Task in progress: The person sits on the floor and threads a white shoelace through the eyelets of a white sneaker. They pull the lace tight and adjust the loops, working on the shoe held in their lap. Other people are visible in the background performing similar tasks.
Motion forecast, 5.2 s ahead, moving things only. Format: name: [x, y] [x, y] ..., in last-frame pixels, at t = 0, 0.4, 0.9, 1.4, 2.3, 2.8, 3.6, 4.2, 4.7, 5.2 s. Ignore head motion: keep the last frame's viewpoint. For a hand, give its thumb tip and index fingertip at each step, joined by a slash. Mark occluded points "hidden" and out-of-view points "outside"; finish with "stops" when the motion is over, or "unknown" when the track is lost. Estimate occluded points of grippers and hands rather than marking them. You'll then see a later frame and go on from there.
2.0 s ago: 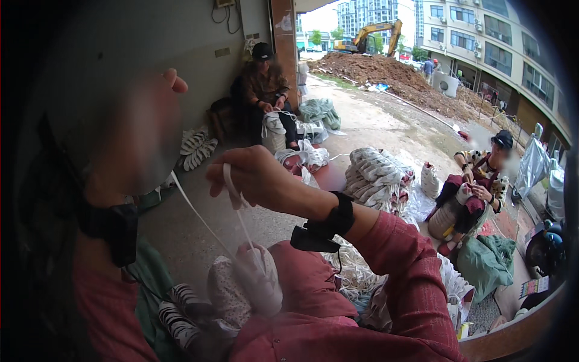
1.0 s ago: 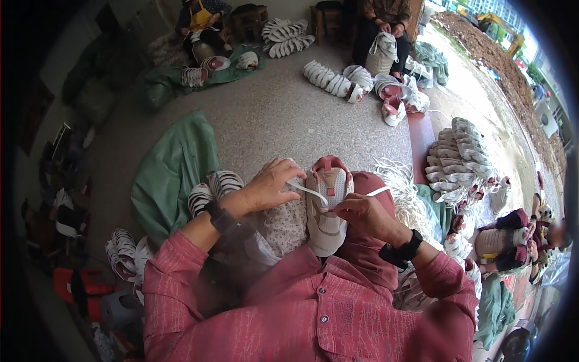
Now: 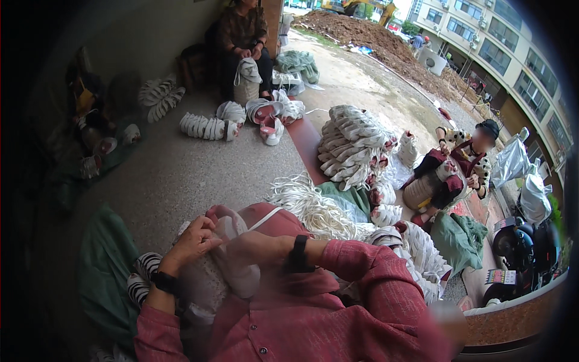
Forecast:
white shoelace: [257, 224] [256, 227] [249, 234] [245, 240] [237, 249] [230, 260] stops
left hand: [219, 244]/[211, 245] [210, 242]/[210, 228] [216, 244]/[210, 242] [217, 243]/[209, 245] [217, 238]/[208, 232] [231, 273]/[230, 258] [225, 298]/[214, 287] [235, 267]/[226, 248] [221, 271]/[212, 266] [215, 253]/[214, 251]
right hand: [235, 262]/[231, 257] [224, 261]/[225, 255] [239, 271]/[241, 268] [230, 272]/[239, 265] [251, 286]/[251, 283] [242, 267]/[236, 264] [245, 238]/[237, 235] [257, 245]/[251, 239] [256, 252]/[258, 240] [246, 257]/[248, 256]

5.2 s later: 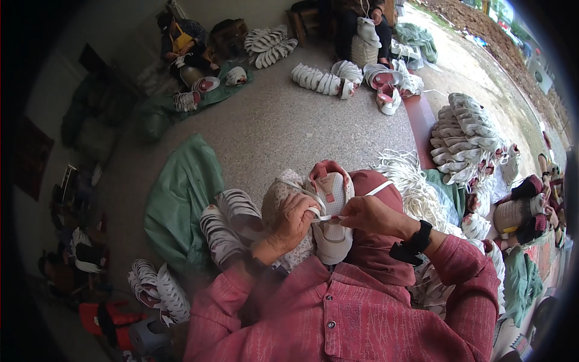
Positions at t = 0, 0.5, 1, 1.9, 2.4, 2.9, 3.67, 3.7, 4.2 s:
white shoelace: [326, 217] [344, 214] [339, 215] [338, 216] [339, 217] [349, 184] [336, 224] stops
left hand: [315, 209]/[315, 206] [323, 231]/[324, 225] [318, 245]/[323, 241] [308, 248]/[308, 242] [349, 271]/[353, 247] [340, 252]/[343, 234] [254, 71]/[262, 113] [255, 62]/[268, 104] [291, 59]/[321, 61]
right hand: [345, 222]/[347, 222] [393, 214]/[390, 215] [368, 207]/[371, 210] [369, 193]/[368, 186] [376, 182]/[378, 183] [385, 93]/[382, 97] unknown

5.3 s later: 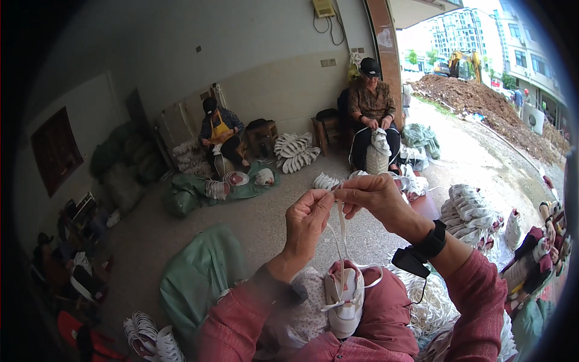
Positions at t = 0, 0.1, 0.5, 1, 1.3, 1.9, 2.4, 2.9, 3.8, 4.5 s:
white shoelace: [343, 240] [342, 241] [338, 249] [334, 257] [341, 274] [336, 257] [349, 251] [348, 256] [353, 264] [346, 260]
left hand: [332, 195]/[334, 199] [332, 197]/[335, 202] [329, 196]/[332, 196] [347, 337]/[356, 322] [347, 338]/[354, 323] [350, 305]/[351, 299] [352, 305]/[347, 304] [341, 301]/[341, 298] [339, 326]/[347, 314] [340, 316]/[344, 307]
right hand: [342, 194]/[336, 194] [341, 195]/[335, 195] [333, 169]/[328, 177] [321, 153]/[325, 174] [308, 102]/[310, 121] [313, 84]/[307, 94] [354, 91]/[348, 109] [374, 55]/[372, 63] [380, 45]/[372, 50] [354, 54]/[348, 69]

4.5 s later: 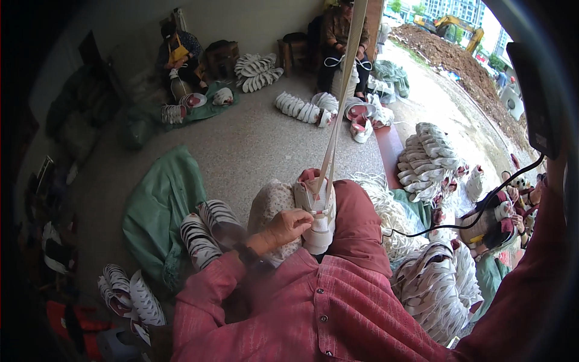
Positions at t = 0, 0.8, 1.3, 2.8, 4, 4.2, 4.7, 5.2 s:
white sneaker with pink lining: [316, 210] [315, 211] [315, 211] [315, 213] [323, 214] [315, 212] [338, 211] [336, 209]
white shoelace: [330, 154] [339, 145] [337, 162] [332, 149] [380, 146] [396, 170] [416, 220] [417, 153]
left hand: [312, 231]/[315, 221] [325, 214]/[320, 213] [311, 214]/[311, 210] [317, 198]/[315, 196] [335, 195]/[333, 191] [319, 189]/[321, 184] [358, 169]/[353, 182] [429, 101]/[402, 133]

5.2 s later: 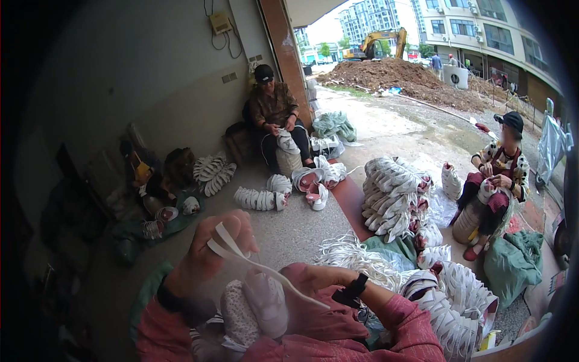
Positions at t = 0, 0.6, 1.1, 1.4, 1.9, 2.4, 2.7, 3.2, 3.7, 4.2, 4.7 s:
white shoelace: [249, 262] [226, 247] [187, 264] [204, 258] [269, 288] [288, 295] [279, 298] [211, 261] [257, 292] [265, 296] [266, 296]
left hand: [229, 218]/[244, 245] [164, 167]/[193, 228] [113, 172]/[145, 238] [168, 149]/[191, 232] [442, 225]/[351, 281] [491, 243]/[411, 278] [479, 248]/[391, 287] [126, 120]/[143, 190] [109, 225]/[114, 241] [142, 284]/[147, 292] [221, 290]/[221, 287]
right hand: [303, 290]/[295, 288] [284, 289]/[283, 289] [259, 303]/[249, 300] [249, 312]/[244, 310] [250, 304]/[246, 302] [249, 302]/[246, 300] [250, 305]/[248, 303] [251, 303]/[249, 302] [315, 214]/[310, 218] [393, 217]/[388, 219] [392, 199]/[381, 203]

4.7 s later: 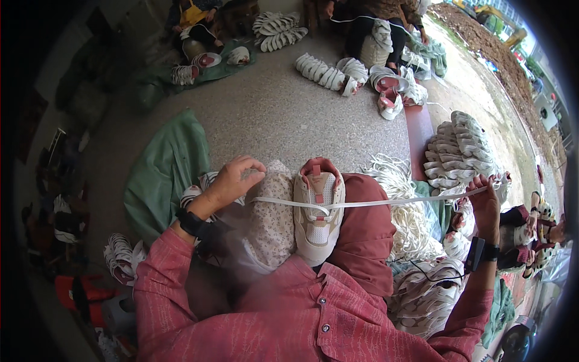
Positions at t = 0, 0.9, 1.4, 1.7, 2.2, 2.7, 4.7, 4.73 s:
white sneaker with pink lining: [318, 211] [315, 209] [316, 210] [316, 210] [316, 210] [318, 213] [306, 205] [308, 204]
white shoelace: [320, 207] [367, 278] [447, 286] [369, 237] [327, 212] [337, 222] [329, 220] [331, 219]
left hand: [260, 177]/[261, 170] [324, 213]/[317, 209] [216, 87]/[217, 136] [143, 153]/[143, 162] [281, 195]/[286, 189] [326, 208]/[329, 202] [316, 201]/[315, 199] [316, 201]/[316, 198]

